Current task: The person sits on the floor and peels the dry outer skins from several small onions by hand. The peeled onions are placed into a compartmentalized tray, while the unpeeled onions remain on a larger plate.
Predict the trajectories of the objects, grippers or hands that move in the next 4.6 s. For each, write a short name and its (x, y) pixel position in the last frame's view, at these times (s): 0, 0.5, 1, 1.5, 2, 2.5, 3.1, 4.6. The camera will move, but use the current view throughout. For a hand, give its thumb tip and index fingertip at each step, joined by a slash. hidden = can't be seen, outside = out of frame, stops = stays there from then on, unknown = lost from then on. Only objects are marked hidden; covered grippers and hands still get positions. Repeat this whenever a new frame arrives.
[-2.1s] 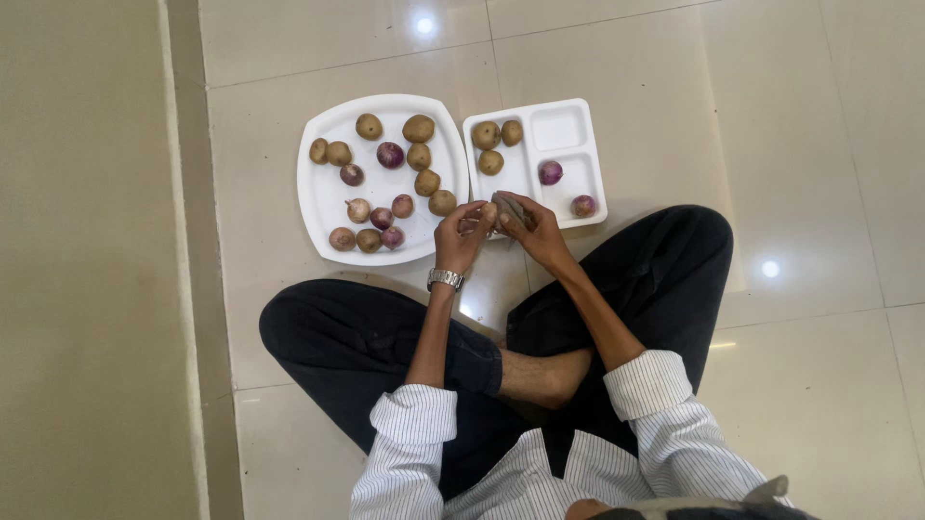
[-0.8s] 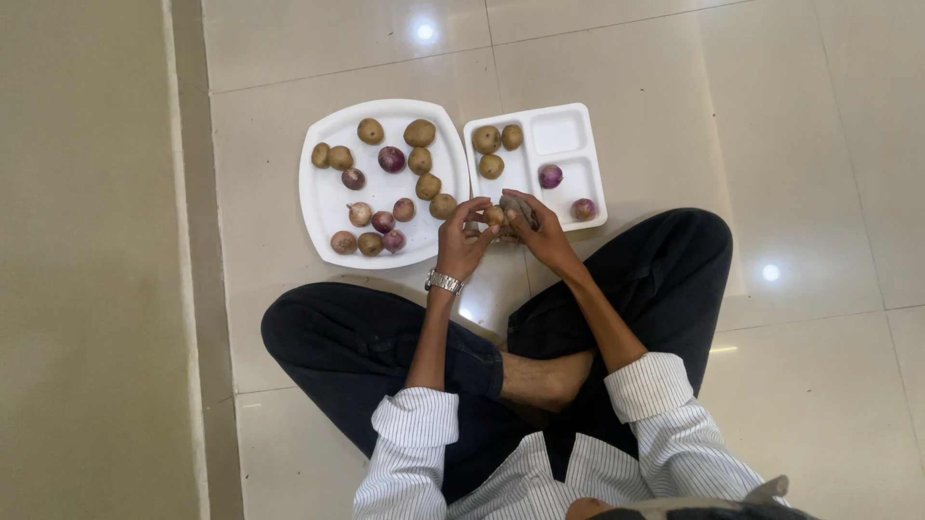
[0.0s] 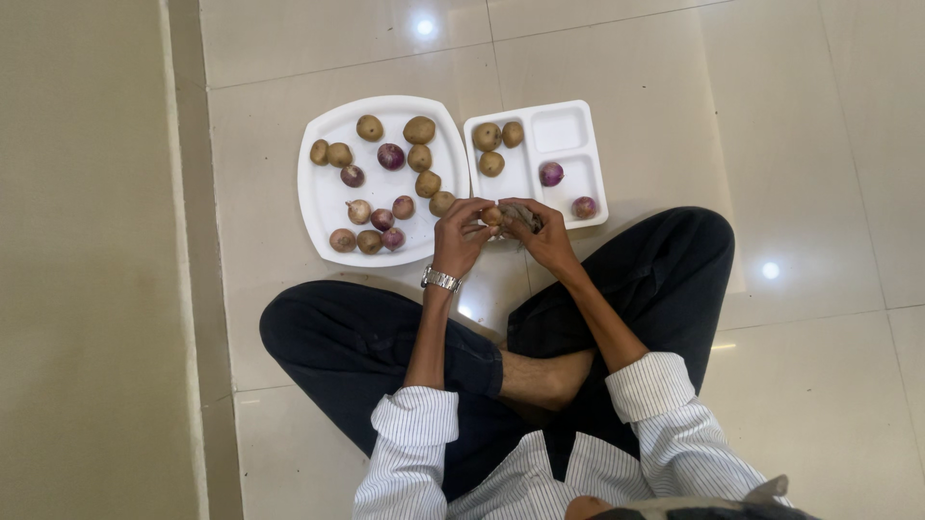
small pinkish onion: (491, 217) (491, 219) (492, 219) (488, 218) (489, 219) (490, 221) (491, 223) (470, 236)
small grey cloth: (517, 217) (515, 217) (518, 217) (507, 228) (508, 219) (499, 228) (513, 214) (492, 231)
left hand: (496, 229)/(493, 203) (497, 232)/(492, 200) (499, 231)/(493, 203) (481, 207)/(491, 214) (476, 205)/(486, 214) (484, 205)/(482, 224) (488, 210)/(496, 219) (463, 219)/(468, 226)
right hand: (504, 221)/(499, 201) (500, 224)/(498, 203) (502, 221)/(501, 207) (502, 220)/(503, 211) (499, 223)/(502, 203) (496, 234)/(494, 211) (501, 219)/(504, 198) (488, 242)/(488, 219)

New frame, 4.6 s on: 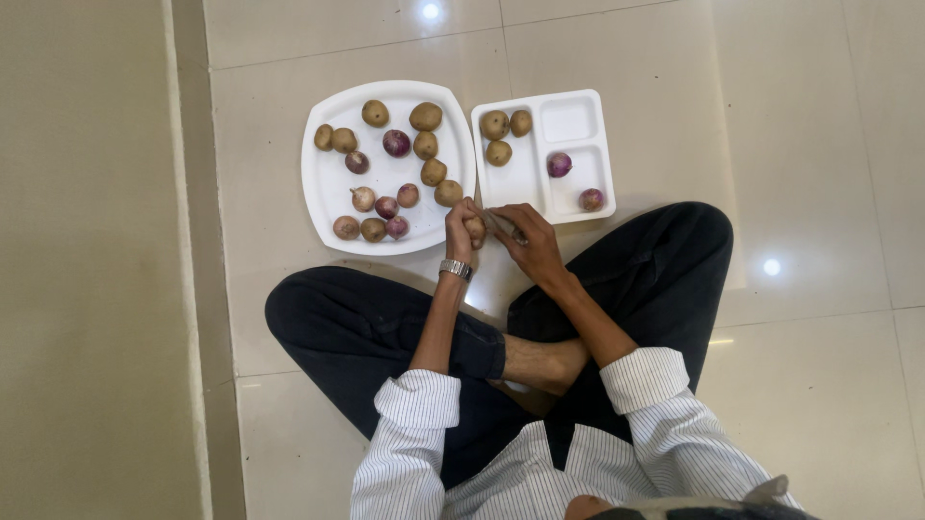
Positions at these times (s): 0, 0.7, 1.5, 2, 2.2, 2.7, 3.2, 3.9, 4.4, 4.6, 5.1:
small grey cloth: (497, 224) (489, 244) (488, 254) (476, 259) (482, 249) (488, 244) (484, 252) (498, 230) (498, 234) stops
left hand: (467, 211)/(472, 219) (461, 199)/(476, 221) (468, 213)/(463, 224) (460, 220)/(451, 230) (457, 220)/(450, 227) (460, 219)/(460, 224) (461, 218)/(461, 226) (464, 215)/(461, 226) (470, 211)/(469, 220) stops
right hand: (493, 235)/(493, 211) (483, 257)/(475, 230) (485, 261)/(476, 235) (482, 263)/(469, 243) (486, 254)/(470, 233) (484, 250)/(475, 230) (486, 255)/(474, 231) (491, 239)/(492, 215) (485, 236)/(486, 216) (485, 235)/(487, 211) (487, 244)/(484, 220)

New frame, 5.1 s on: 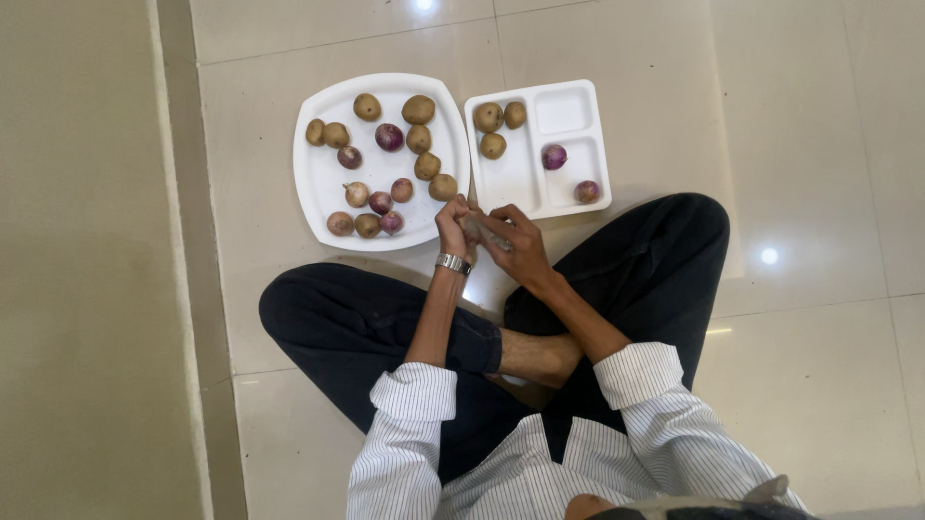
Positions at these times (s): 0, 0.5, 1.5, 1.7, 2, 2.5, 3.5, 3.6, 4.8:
small pinkish onion: (467, 225) (464, 229) (477, 235) (477, 234) (477, 235) (464, 227) (485, 210) stops
small grey cloth: (487, 233) (484, 239) (495, 225) (497, 221) (496, 221) (489, 227) (520, 195) (513, 198) (508, 203)
left hand: (462, 208)/(466, 211) (454, 214)/(452, 220) (441, 185)/(462, 223) (438, 184)/(460, 220) (441, 187)/(462, 222) (440, 189)/(454, 216) (480, 195)/(482, 210) (494, 207)/(491, 209) (502, 214)/(492, 193)
right hand: (482, 240)/(478, 215) (480, 244)/(472, 223) (483, 237)/(481, 213) (485, 234)/(483, 212) (482, 233)/(482, 215) (482, 235)/(482, 216) (521, 206)/(519, 179) (511, 207)/(509, 180) (506, 214)/(498, 191)

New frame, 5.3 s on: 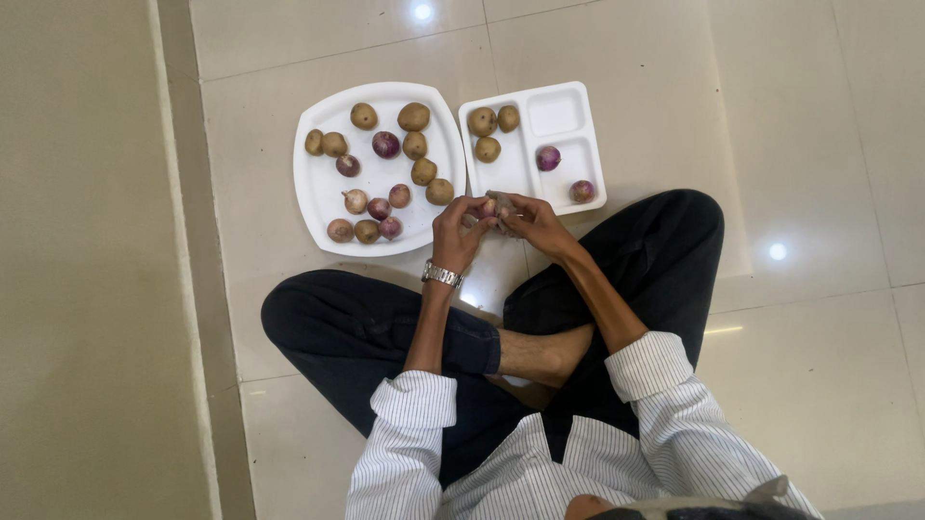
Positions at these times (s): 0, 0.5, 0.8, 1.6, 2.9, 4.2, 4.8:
left hand: (499, 221)/(486, 200) (496, 220)/(486, 201) (496, 219)/(486, 201) (490, 209)/(483, 189) (497, 212)/(476, 193) (488, 215)/(480, 196) (477, 207)/(483, 196)

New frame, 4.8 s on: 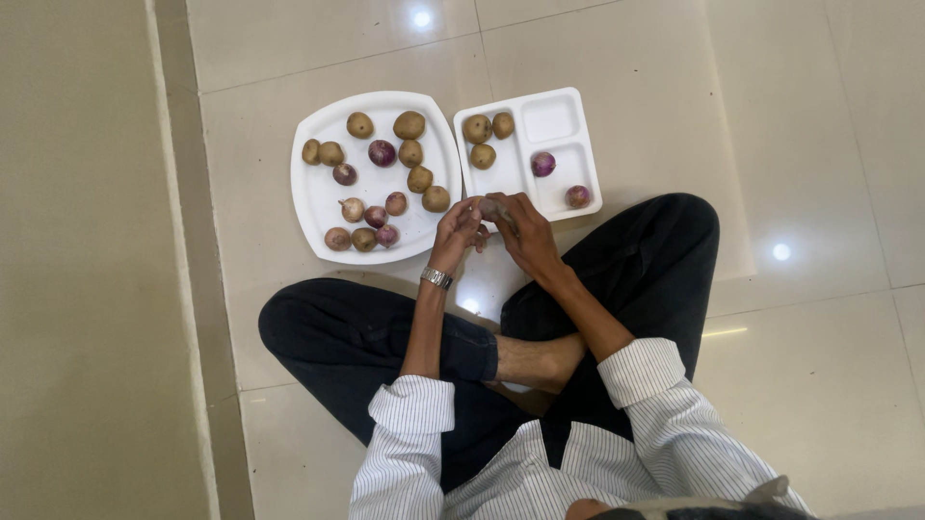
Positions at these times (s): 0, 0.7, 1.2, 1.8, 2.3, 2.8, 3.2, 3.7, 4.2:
small grey cloth: (496, 212) (496, 214) (492, 220) (492, 221) (496, 216) (503, 203) (508, 201) (496, 221) (515, 205)
left hand: (478, 210)/(484, 199) (479, 209)/(481, 195) (475, 207)/(479, 203) (472, 202)/(471, 210) (470, 210)/(467, 211) (474, 208)/(480, 199) (467, 200)/(484, 210) (472, 197)/(477, 216) (478, 209)/(475, 193)

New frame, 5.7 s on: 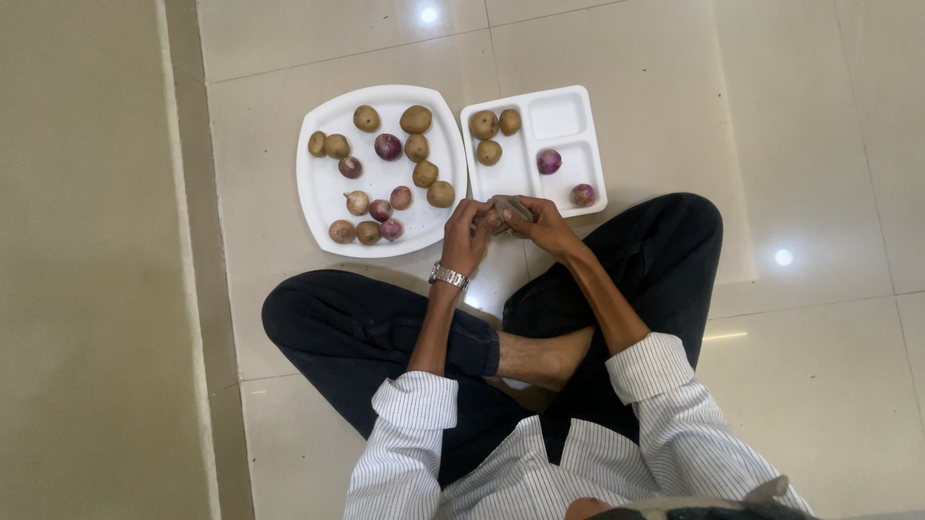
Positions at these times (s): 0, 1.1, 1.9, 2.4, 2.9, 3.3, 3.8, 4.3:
left hand: (495, 213)/(491, 205) (487, 216)/(483, 216) (490, 201)/(489, 204) (492, 204)/(489, 211) (490, 207)/(489, 207) (485, 201)/(487, 212) stops
right hand: (502, 217)/(495, 204) (495, 229)/(490, 210) (498, 218)/(494, 192) (494, 219)/(491, 195) (494, 217)/(492, 194) (496, 218)/(492, 196) (497, 233)/(485, 188) (501, 217)/(498, 205)

